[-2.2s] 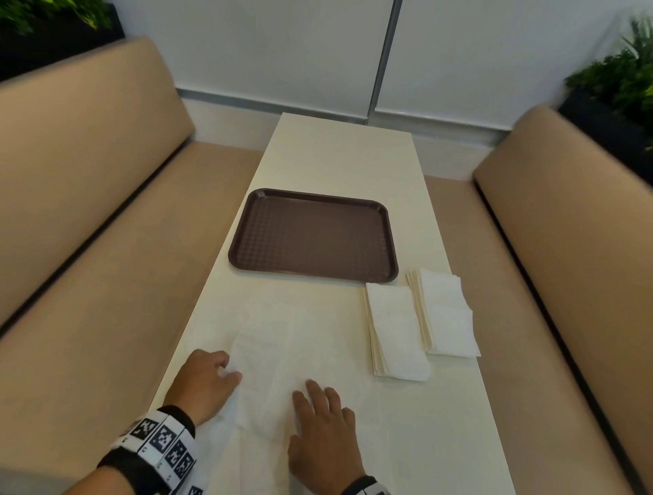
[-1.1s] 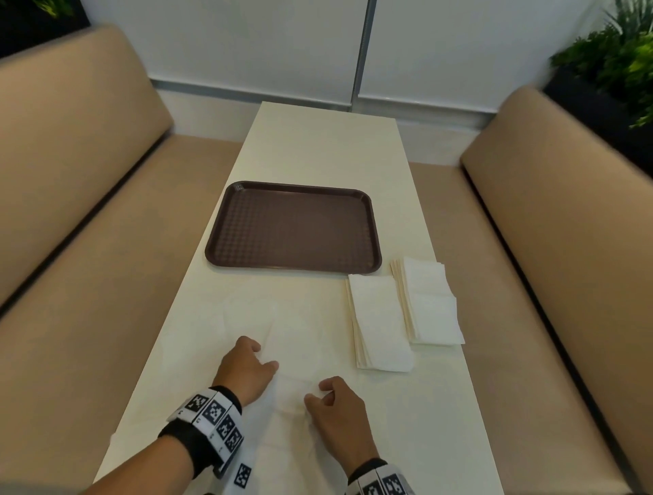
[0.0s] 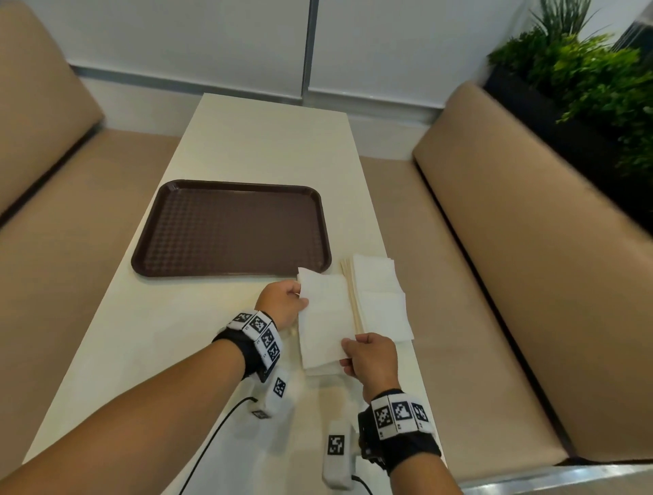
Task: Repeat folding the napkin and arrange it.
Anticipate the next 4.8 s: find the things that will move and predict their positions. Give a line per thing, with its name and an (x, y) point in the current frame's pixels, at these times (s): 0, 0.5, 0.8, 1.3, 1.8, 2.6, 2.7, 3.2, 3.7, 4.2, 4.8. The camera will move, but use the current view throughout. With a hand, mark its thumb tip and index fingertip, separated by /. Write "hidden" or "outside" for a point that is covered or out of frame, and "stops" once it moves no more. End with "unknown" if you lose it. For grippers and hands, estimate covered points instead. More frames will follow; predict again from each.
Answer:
white paper napkin: hidden hidden hidden (107, 424) (107, 424) (121, 408) (137, 400) (183, 388) (239, 356) (244, 346) (295, 339)
left hand: (306, 303)/(311, 297) (301, 299)/(277, 277) (169, 372)/(156, 349) outside/(117, 435) (120, 458)/(124, 429) (101, 412)/(101, 400) (111, 400)/(109, 390) (176, 377)/(177, 352) (143, 353)/(129, 333) (218, 335)/(237, 343) (282, 303)/(292, 306)
right hand: (348, 342)/(350, 342) (355, 342)/(373, 350) (278, 407)/(287, 402) (201, 473)/(208, 432) (196, 464)/(205, 422) (174, 447)/(176, 406) (153, 463)/(177, 392) (216, 388)/(209, 387) (265, 350)/(268, 358) (267, 348)/(264, 345) (308, 356)/(309, 361)

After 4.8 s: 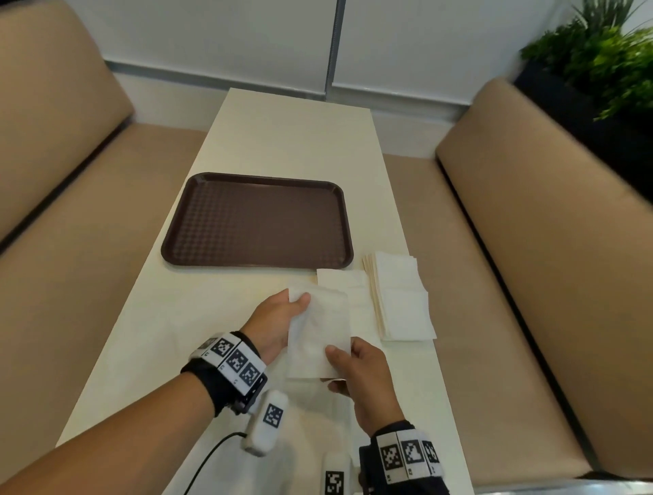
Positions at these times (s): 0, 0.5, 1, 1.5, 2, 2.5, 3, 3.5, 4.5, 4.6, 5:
white paper napkin: (318, 332) (352, 312) (350, 314) stops
white paper napkin: hidden hidden hidden hidden hidden hidden hidden (207, 466) (214, 437) (211, 460) (241, 435)
left hand: (307, 296)/(316, 300) (333, 288)/(331, 281) (328, 294)/(324, 285) (337, 294)/(322, 272) (343, 321)/(344, 291) (341, 308)/(328, 278) (327, 295)/(322, 270) (172, 487)/(175, 408) (166, 465)/(165, 454) outside/(176, 478) (227, 443)/(231, 402)
right hand: (331, 349)/(331, 355) (373, 346)/(372, 354) (371, 344)/(379, 350) (371, 340)/(383, 339) (348, 357)/(346, 338) (357, 364)/(364, 338) (367, 368)/(370, 346) (252, 460)/(276, 441) (270, 414)/(247, 411) (283, 441)/(252, 437) (266, 417)/(264, 376)

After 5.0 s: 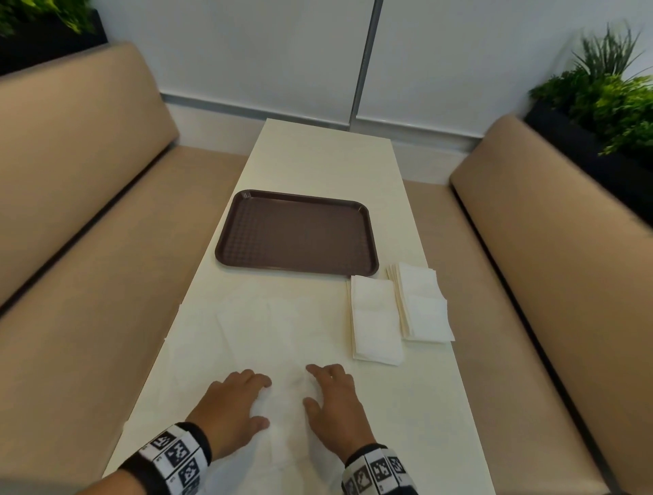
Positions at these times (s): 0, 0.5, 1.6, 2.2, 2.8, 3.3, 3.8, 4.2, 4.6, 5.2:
white paper napkin: (286, 408) (303, 394) (378, 313) (377, 316) (377, 316) (377, 316) (377, 316) (377, 316) (377, 316) hidden
white paper napkin: hidden hidden hidden hidden (285, 339) (285, 339) (257, 353) (265, 347) (320, 335) (363, 318)
left hand: (276, 413)/(278, 380) (287, 408)/(276, 396) (366, 296)/(363, 298) (360, 282)/(355, 277) (297, 312)/(292, 299) (234, 382)/(214, 331) (231, 364)/(217, 333) (234, 352)/(222, 332) (276, 313)/(276, 332) (359, 299)/(363, 293)
right hand: (308, 393)/(306, 360) (307, 388)/(309, 369) (392, 346)/(393, 352) (398, 343)/(406, 361) (360, 364)/(360, 363) (301, 356)/(317, 353) (280, 364)/(293, 351) (295, 349)/(295, 352) (339, 329)/(334, 318) (365, 334)/(371, 326)

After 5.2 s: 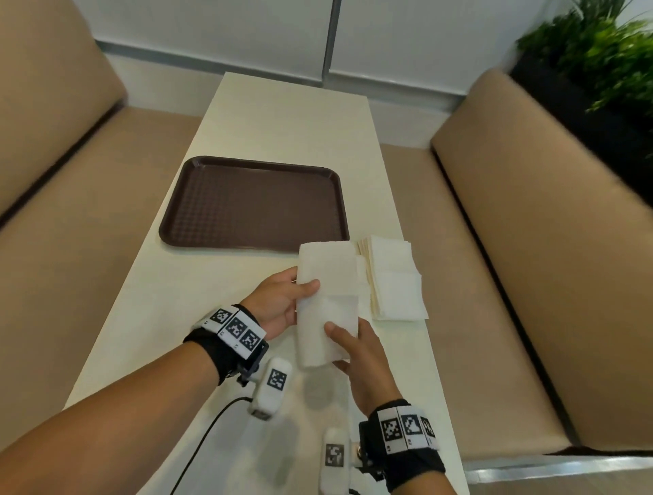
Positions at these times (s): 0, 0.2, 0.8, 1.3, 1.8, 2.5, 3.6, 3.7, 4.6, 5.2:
white paper napkin: (328, 301) (350, 290) (351, 296) (349, 294) (345, 289) stops
white paper napkin: hidden hidden hidden hidden hidden (268, 328) (271, 319) (269, 312) (302, 280) (334, 286)
left hand: (320, 282)/(326, 274) (341, 269)/(349, 263) (333, 274)/(331, 266) (327, 270)/(322, 255) (317, 280)/(318, 267) (196, 386)/(187, 341) (250, 286)/(243, 281) (257, 273)/(256, 259) (285, 267)/(298, 251) (296, 261)/(310, 255)
right hand: (327, 322)/(336, 311) (355, 317)/(353, 312) (368, 322)/(369, 328) (368, 323)/(373, 325) (359, 343)/(362, 337) (248, 369)/(265, 361) (259, 365)/(280, 350) (264, 358)/(296, 337) (338, 310)/(354, 285) (353, 325)/(352, 311)

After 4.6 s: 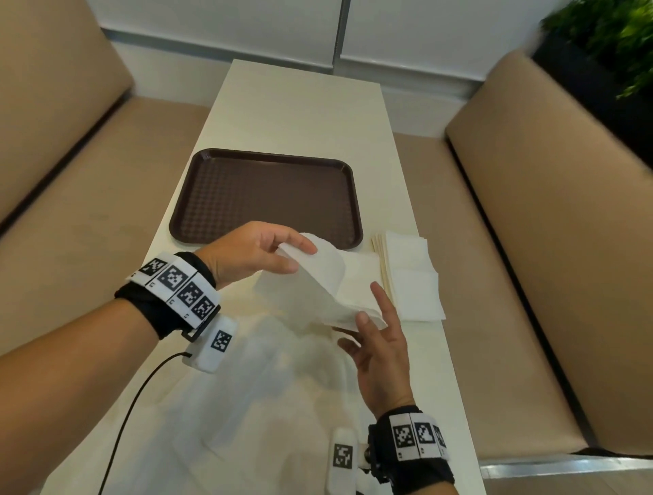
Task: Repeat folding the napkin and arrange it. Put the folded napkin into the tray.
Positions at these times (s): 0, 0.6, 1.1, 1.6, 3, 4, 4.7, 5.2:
white paper napkin: (316, 284) (350, 288) (366, 290) (366, 294) stops
white paper napkin: hidden hidden hidden hidden (284, 363) (303, 350) (320, 324) (351, 326)
left hand: (299, 269)/(312, 252) (309, 261)/(324, 255) (345, 253)/(357, 244) (353, 254)/(364, 247) (257, 352)/(247, 346) (287, 325)/(291, 320) (327, 281)/(348, 263) (335, 269)/(320, 316)
right hand: (354, 314)/(370, 287) (369, 330)/(368, 315) (336, 354)/(339, 326) (332, 353)/(338, 324) (298, 386)/(302, 376) (298, 389)/(318, 364) (315, 377)/(331, 350) (371, 341)/(362, 326)

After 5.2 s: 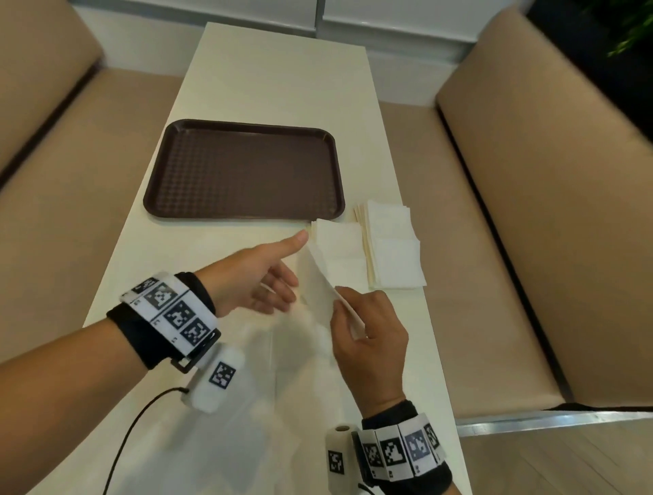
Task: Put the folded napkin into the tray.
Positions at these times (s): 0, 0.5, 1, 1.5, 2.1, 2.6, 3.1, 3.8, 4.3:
white paper napkin: (324, 291) (339, 269) (346, 261) (342, 267) stops
white paper napkin: hidden hidden hidden hidden hidden (256, 395) (256, 395) (250, 419) (255, 414)
left hand: (306, 234)/(296, 284) (339, 254)/(343, 247) (329, 226)/(334, 224) (326, 222)/(319, 210) (333, 248)/(324, 230) (193, 396)/(202, 359) (192, 401)/(200, 360) (202, 383)/(205, 351) (224, 379)/(227, 344)
right hand: (343, 304)/(335, 291) (363, 297)/(384, 281) (362, 298)/(358, 307) (364, 292)/(371, 308) (356, 332)/(357, 333) (242, 395)/(271, 365) (251, 370)/(257, 373) (260, 362)/(263, 366) (290, 322)/(290, 328)

